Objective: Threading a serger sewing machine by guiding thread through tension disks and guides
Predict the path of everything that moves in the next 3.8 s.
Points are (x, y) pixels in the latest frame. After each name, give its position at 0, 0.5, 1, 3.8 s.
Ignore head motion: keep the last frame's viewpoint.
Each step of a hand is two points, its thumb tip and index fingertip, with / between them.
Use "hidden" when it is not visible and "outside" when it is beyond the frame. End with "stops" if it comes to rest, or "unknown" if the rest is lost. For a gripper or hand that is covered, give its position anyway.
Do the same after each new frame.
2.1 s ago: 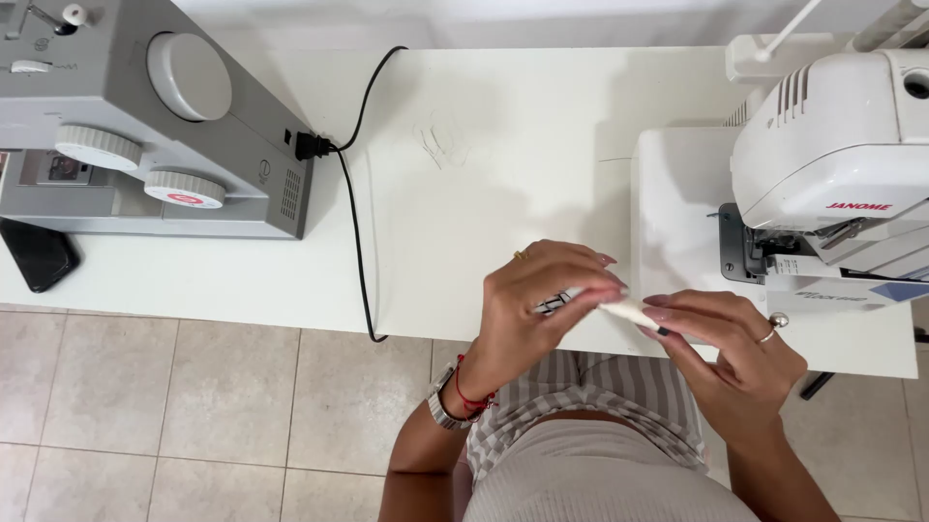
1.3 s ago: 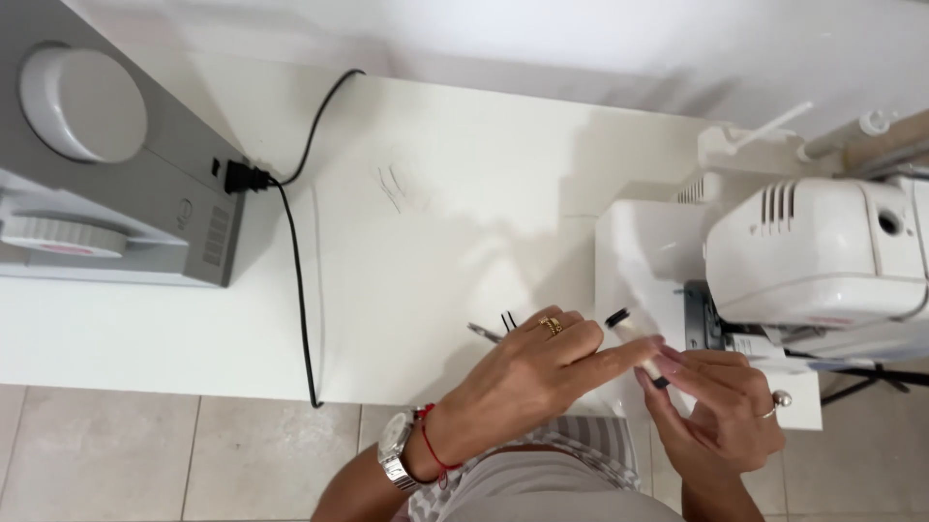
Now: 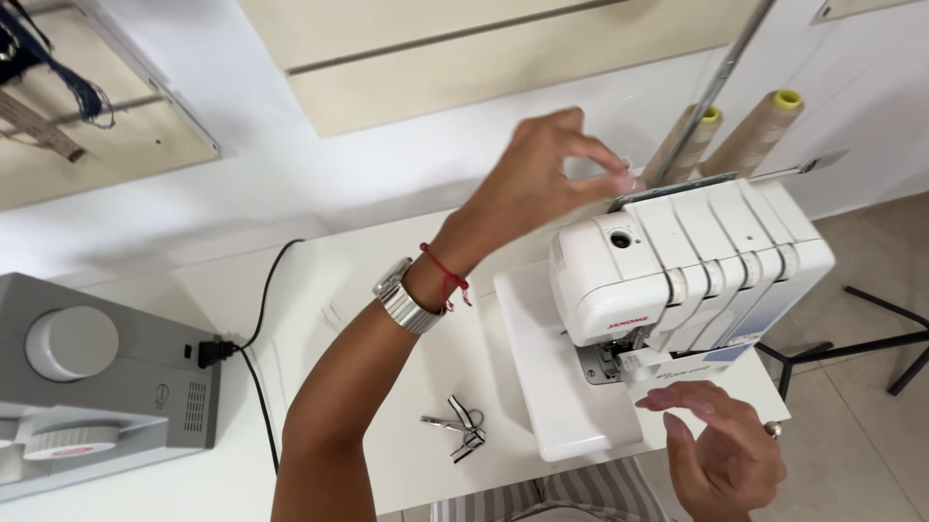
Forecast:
small cream thread spool with black ends: (556, 180) (553, 195) (551, 213) (551, 213)
left hand: (634, 186)/(628, 175) (630, 177)/(609, 190) (614, 169)/(587, 195) (627, 104)/(617, 103)
right hand: (671, 413)/(692, 403) (706, 402)/(712, 406) (661, 210)/(663, 209) (862, 106)/(831, 126)

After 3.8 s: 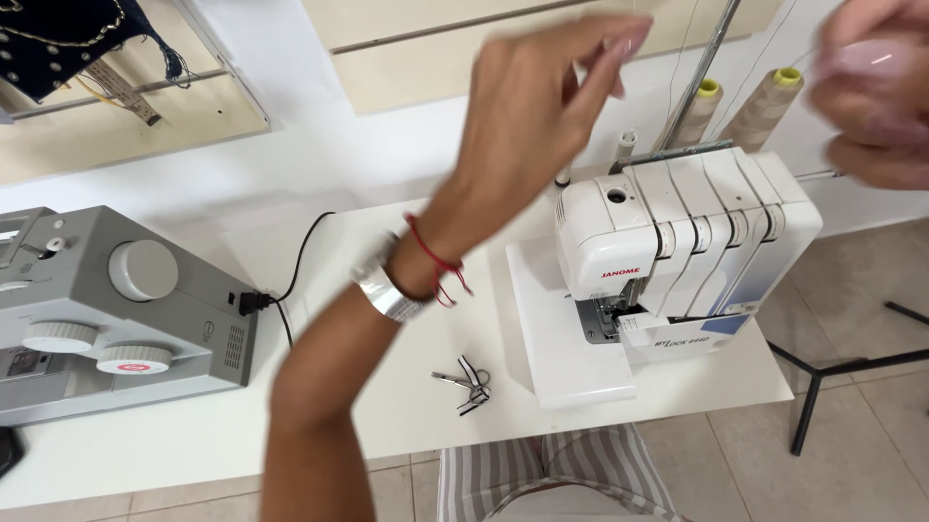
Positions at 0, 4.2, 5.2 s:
left hand: (634, 41)/(627, 45) (666, 26)/(684, 11) outside/(586, 28)

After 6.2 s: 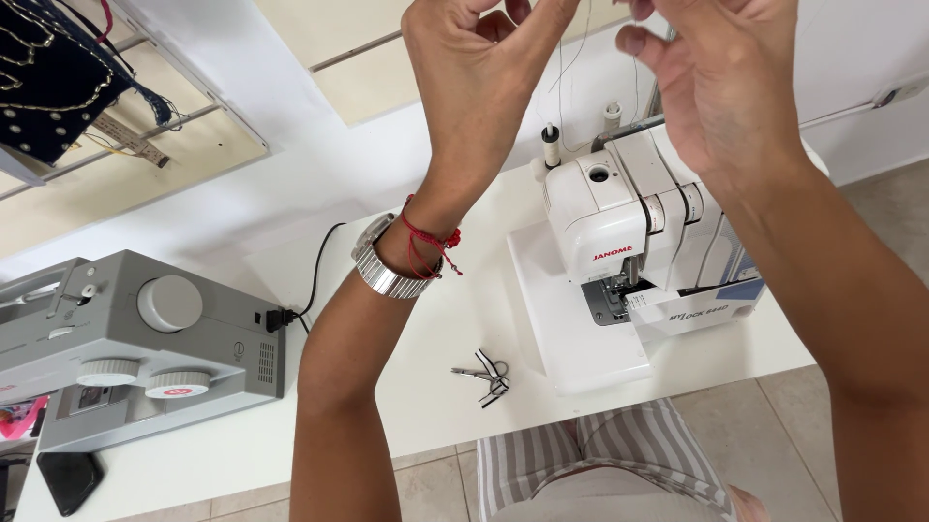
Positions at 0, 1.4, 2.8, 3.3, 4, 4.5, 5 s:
small metal scissors with striped ribbon: (485, 376) (485, 376) (485, 376) (485, 376) (485, 376) (485, 376) (468, 390)
thin beige thread strand: (572, 58) (591, 64) (634, 55) (632, 65) (599, 89) (568, 94) (541, 99)
left hand: outside/(493, 46) outside/(532, 34) outside/(618, 8) (632, 12)/(630, 13) (498, 95)/(502, 81) (548, 132)/(486, 153) (506, 171)/(490, 173)
right hand: outside outside (868, 50)/(892, 65) (640, 32)/(654, 33) (626, 129)/(638, 138) (497, 267)/(496, 270) (501, 411)/(474, 394)

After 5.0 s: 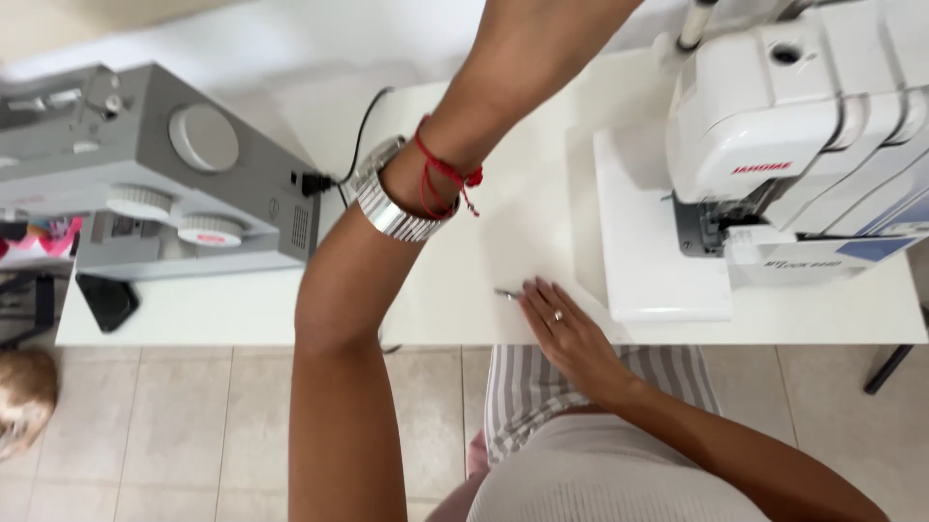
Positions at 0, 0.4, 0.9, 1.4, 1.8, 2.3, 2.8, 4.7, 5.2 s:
small metal scissors with striped ribbon: (509, 294) (588, 230) (853, 11) outside outside (798, 1) (745, 244) (505, 286) (505, 286)
left hand: (688, 11)/(658, 13) outside outside outside outside outside (510, 86)/outside (691, 149)/(699, 115) (657, 89)/(742, 126)
right hand: (541, 321)/(518, 299) (560, 358)/(548, 347) (892, 37)/(817, 21) (826, 60)/outside (818, 45)/outside (830, 48)/(782, 6) (767, 284)/(732, 215) unknown

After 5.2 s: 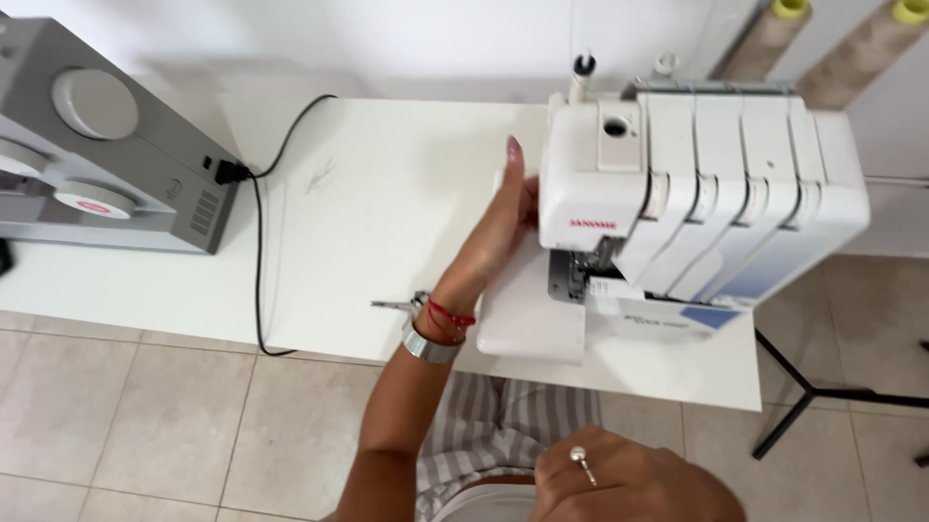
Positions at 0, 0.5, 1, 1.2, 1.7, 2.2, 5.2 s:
left hand: (508, 145)/(595, 192) (497, 143)/(592, 162) (540, 245)/(535, 232) (548, 251)/(541, 244) (539, 261)/(527, 253) (537, 268)/(525, 247) (487, 201)/(490, 207)
right hand: outside outside (751, 298)/(742, 281) (744, 272)/(718, 259) (755, 251)/(743, 252) (761, 310)/(753, 305) unknown

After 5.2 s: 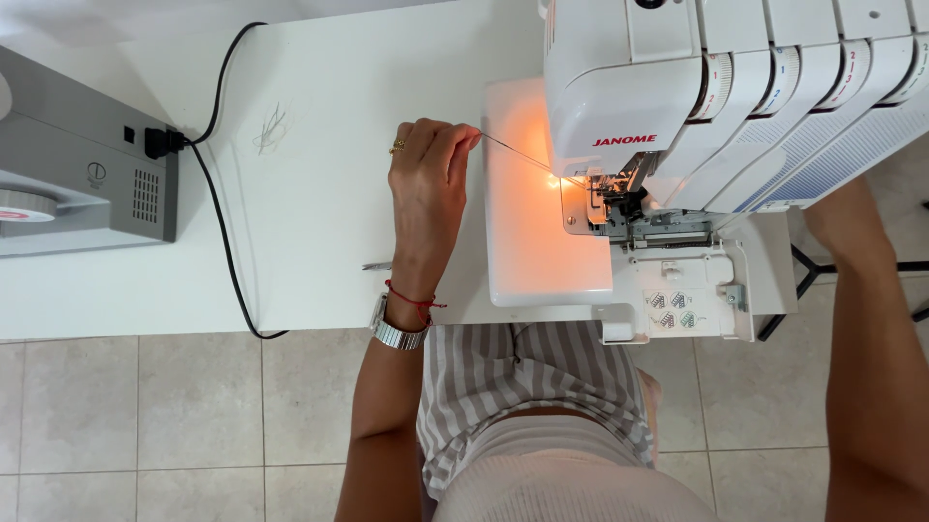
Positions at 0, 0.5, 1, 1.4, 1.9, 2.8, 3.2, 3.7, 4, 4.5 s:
small metal scissors with striped ribbon: (380, 265) (380, 265) (380, 265) (380, 265) (380, 265) (404, 299) (415, 315) (529, 325) (532, 286) (528, 274)
dark thread chain tail: (525, 157) (520, 151) (499, 212) (520, 214) (549, 217) (544, 203) (542, 197) (531, 210) (529, 206) (525, 204)
left hand: (467, 131)/(471, 138) (467, 127)/(470, 131) (444, 229)/(440, 211) (501, 199)/(512, 159) (527, 220)/(517, 228) (492, 179)/(487, 209) (499, 175)/(494, 195) (503, 213)/(501, 211) (491, 207)/(500, 211) (492, 203)/(498, 207)

